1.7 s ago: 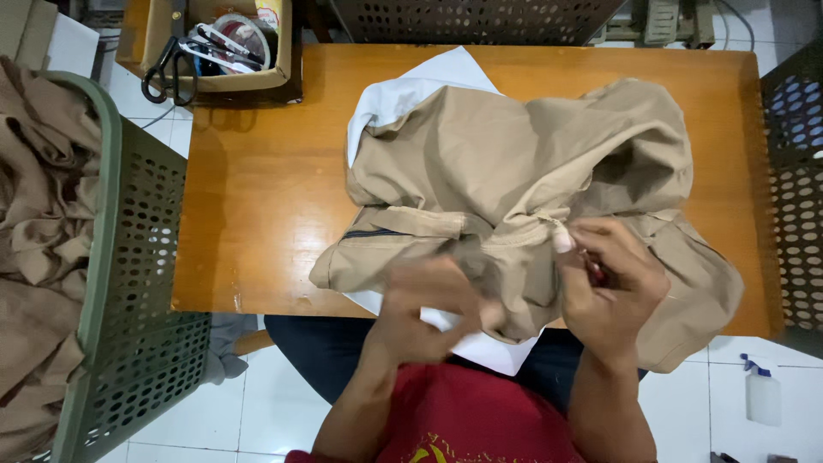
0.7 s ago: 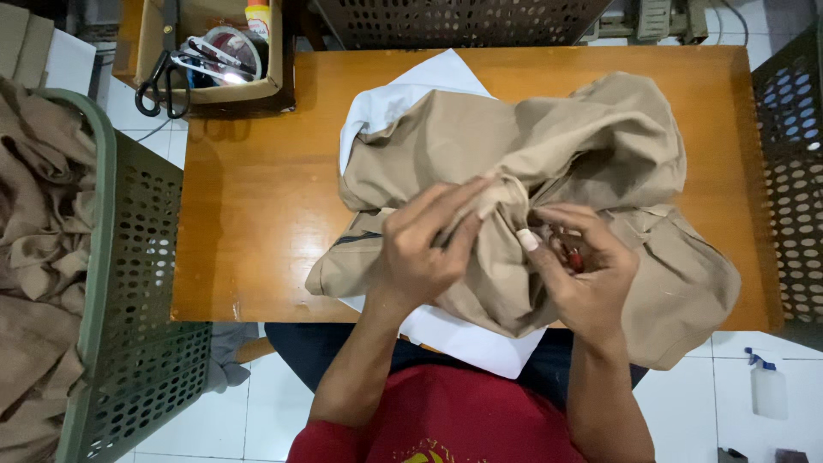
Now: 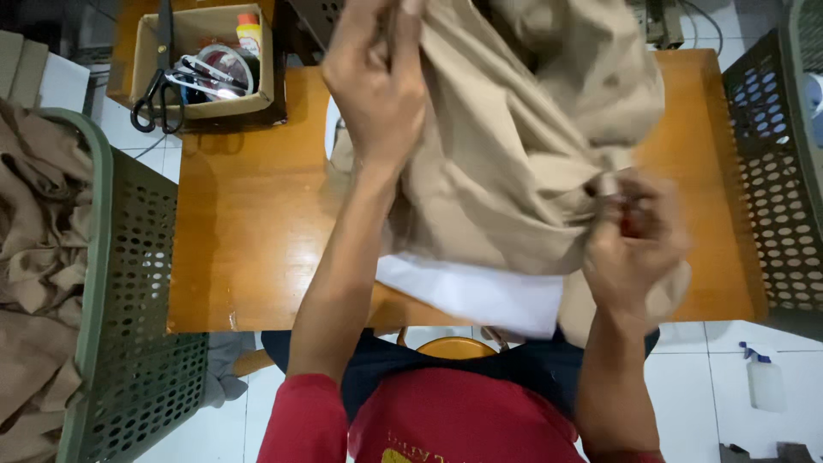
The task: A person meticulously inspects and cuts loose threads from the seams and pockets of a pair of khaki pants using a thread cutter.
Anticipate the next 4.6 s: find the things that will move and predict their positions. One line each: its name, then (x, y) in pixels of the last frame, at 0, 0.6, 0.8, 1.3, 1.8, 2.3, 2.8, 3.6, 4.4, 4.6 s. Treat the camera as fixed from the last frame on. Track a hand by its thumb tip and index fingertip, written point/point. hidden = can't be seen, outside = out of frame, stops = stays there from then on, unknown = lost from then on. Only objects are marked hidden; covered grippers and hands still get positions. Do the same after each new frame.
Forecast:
khaki pants: (514, 148) (489, 152) (483, 148) (477, 154) (477, 160) (479, 156) stops
red thread cutter: (628, 219) (553, 304) (562, 272) (548, 245) (621, 257) (599, 248) (539, 256) (570, 247) (567, 258) (572, 256)
left hand: (405, 1)/(407, 0) (345, 110)/(339, 95) (342, 131)/(326, 112) (401, 224)/(414, 210) (415, 194)/(416, 185) (435, 240)/(408, 209) (434, 219)/(430, 222) (429, 182)/(415, 184) (487, 231)/(483, 227) (463, 231)/(475, 239)
right hand: (610, 184)/(616, 187) (525, 283)/(526, 261) (525, 254)/(532, 236) (530, 238)/(521, 227) (591, 247)/(595, 242) (575, 233)/(578, 238) (507, 243)/(516, 219) (531, 250)/(535, 246) (521, 244)/(531, 241) (534, 260)/(531, 262)

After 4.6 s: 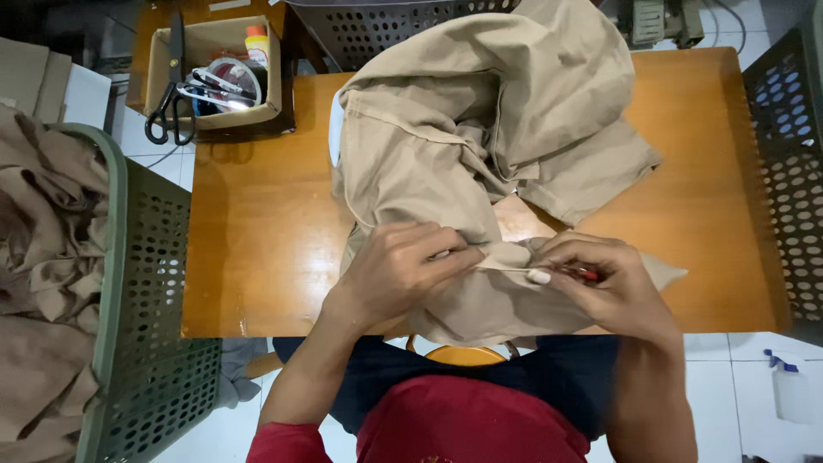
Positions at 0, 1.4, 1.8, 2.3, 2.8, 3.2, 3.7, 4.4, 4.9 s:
khaki pants: (486, 167) (478, 160) (477, 163) (466, 162) (466, 170) (470, 169) (467, 171) (473, 175) (472, 180)
red thread cutter: (579, 271) (634, 270) (645, 144) (684, 87) (719, 217) (718, 245) (747, 249) (638, 285) (543, 317)
left hand: (465, 247)/(477, 255) (364, 233)/(366, 235) (351, 240)/(350, 242) (296, 233)/(297, 240) (302, 209)/(298, 207) (401, 231)/(398, 211) (426, 245)/(413, 256) (471, 262)/(474, 263) (484, 274)/(496, 271)
right hand: (540, 274)/(537, 276) (587, 238)/(605, 247) (617, 120)/(640, 109) (641, 86)/(670, 124) (666, 213)/(675, 199) (673, 233)/(676, 237) (699, 227)/(705, 232) (595, 257)/(614, 257) (500, 284)/(507, 272)

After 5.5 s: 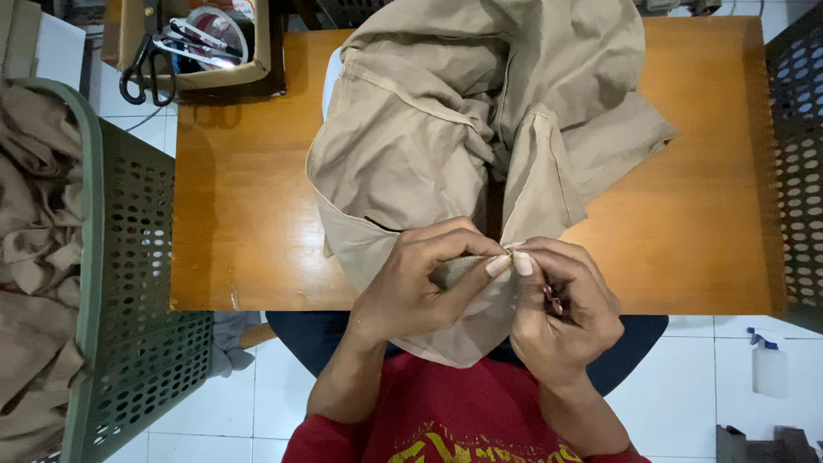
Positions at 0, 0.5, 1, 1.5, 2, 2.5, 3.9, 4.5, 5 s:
khaki pants: (478, 154) (477, 154) (479, 158) (472, 159) (478, 147) (478, 134) (477, 137) (477, 143) (475, 144)
red thread cutter: (553, 298) (575, 305) (568, 259) (563, 224) (642, 199) (584, 264) (599, 294) (584, 227) (639, 242)
left hand: (503, 265)/(508, 262) (505, 262)/(506, 261) (508, 278)/(508, 274) (472, 282)/(473, 274) (366, 194)/(360, 191) (501, 216)/(515, 214) (521, 273)/(533, 240) (390, 216)/(367, 195) (405, 235)/(355, 237)
right hand: (526, 254)/(521, 261) (556, 270)/(559, 246) (562, 285)/(579, 266) (530, 255)/(522, 238) (588, 207)/(597, 184) (519, 222)/(543, 227) (548, 256)/(560, 251) (542, 245)/(555, 212) (553, 250)/(584, 233)

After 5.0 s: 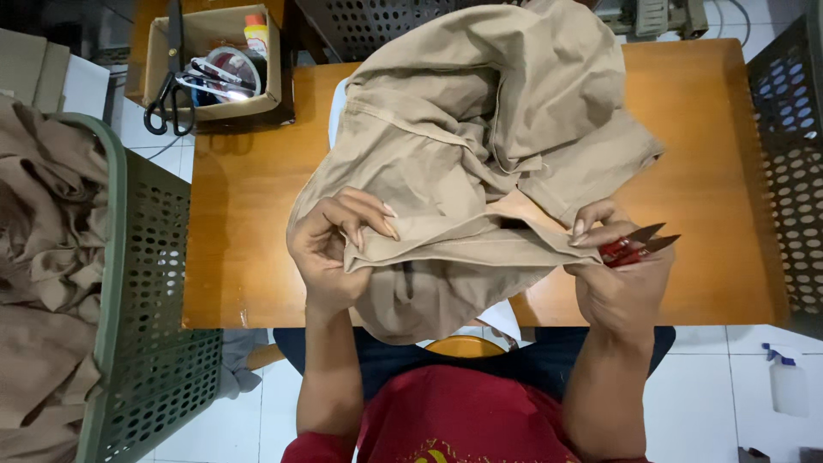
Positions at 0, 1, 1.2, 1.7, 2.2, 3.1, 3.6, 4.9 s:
khaki pants: (469, 161) (470, 141) (470, 156) (472, 162) (494, 155) (484, 149) (481, 154) (474, 143)
red thread cutter: (630, 250) (537, 274) (541, 254) (612, 196) (697, 129) (584, 202) (592, 235) (545, 373)
left hand: (405, 244)/(359, 248) (482, 272)/(489, 231) (482, 236)/(473, 198) (535, 282)/(500, 247) (423, 273)/(428, 240) (494, 276)/(494, 241) (477, 262)/(494, 265) (467, 178)/(476, 190)
right hand: (549, 259)/(578, 242) (495, 258)/(507, 249) (493, 228)/(504, 240) (578, 148)/(593, 218) (676, 99)/(682, 162) (569, 166)/(579, 172) (565, 189)/(622, 170) (510, 397)/(561, 377)

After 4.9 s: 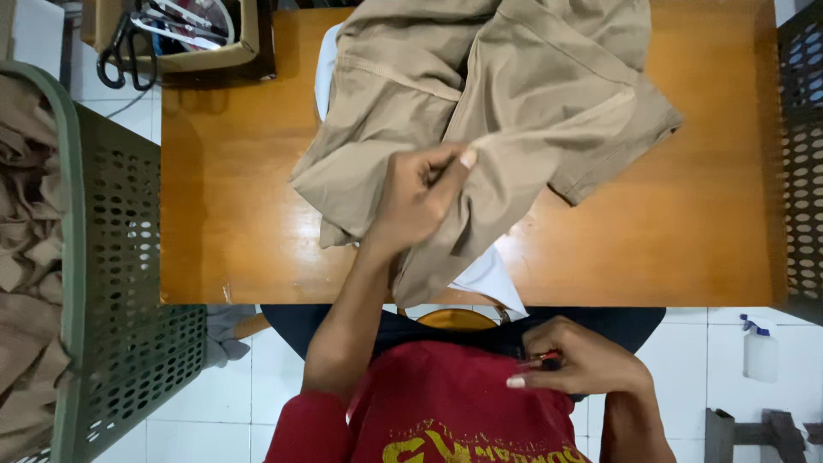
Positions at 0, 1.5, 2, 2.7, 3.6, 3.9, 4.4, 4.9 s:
khaki pants: (482, 116) (471, 105) (471, 96) (495, 112) (503, 121) (502, 118) (496, 113) (482, 127)
red thread cutter: (543, 360) (553, 345) (537, 279) (550, 269) (579, 306) (578, 320) (560, 304) (632, 227)
left hand: (472, 156)/(481, 170) (313, 4)/(303, 50) outside/(312, 41) (474, 124)/(466, 153) (528, 261)/(520, 255) (525, 256)/(520, 252) (483, 266)/(481, 252) (428, 259)/(411, 182)
right hand: (506, 384)/(558, 365) (517, 375)/(531, 370) (483, 265)/(503, 258) (498, 249)/(502, 249) (525, 269)/(551, 267) (521, 269)/(541, 270) (515, 256)/(517, 258) (600, 201)/(599, 208)

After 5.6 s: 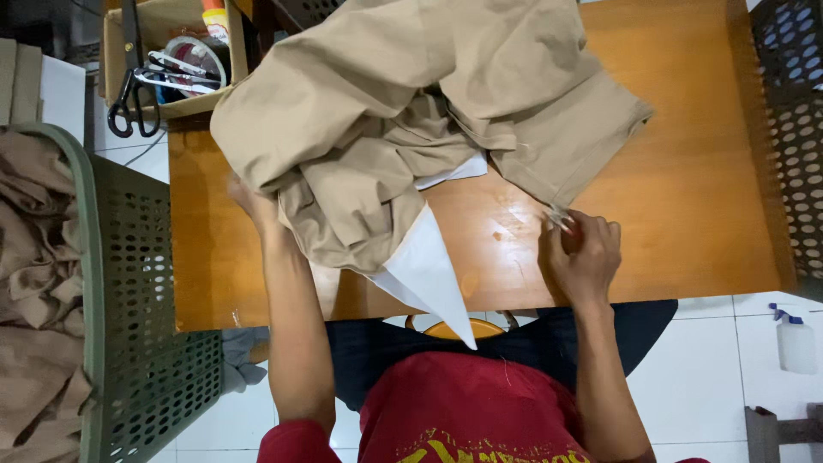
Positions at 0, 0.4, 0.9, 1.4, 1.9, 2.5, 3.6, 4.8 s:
khaki pants: (418, 116) (417, 107) (415, 105) (410, 109) (400, 112) (403, 138) (451, 172) (428, 177)
red thread cutter: (562, 221) (540, 146) (569, 186) (564, 246) (589, 134) (794, 86) (802, 192) (671, 259)
left hand: (256, 151)/(270, 148) (233, 147)/(247, 147) (221, 203)/(232, 201) (214, 238)/(223, 235) (176, 199)/(185, 197) (148, 185)/(153, 182) (402, 184)/(411, 166) (244, 193)/(235, 195)
right hand: (555, 226)/(567, 214) (522, 141)/(525, 145) (537, 186)/(551, 201) (531, 253)/(558, 257) (574, 120)/(577, 123) (795, 57)/(786, 81) (730, 159)/(779, 190) (705, 223)/(685, 241)

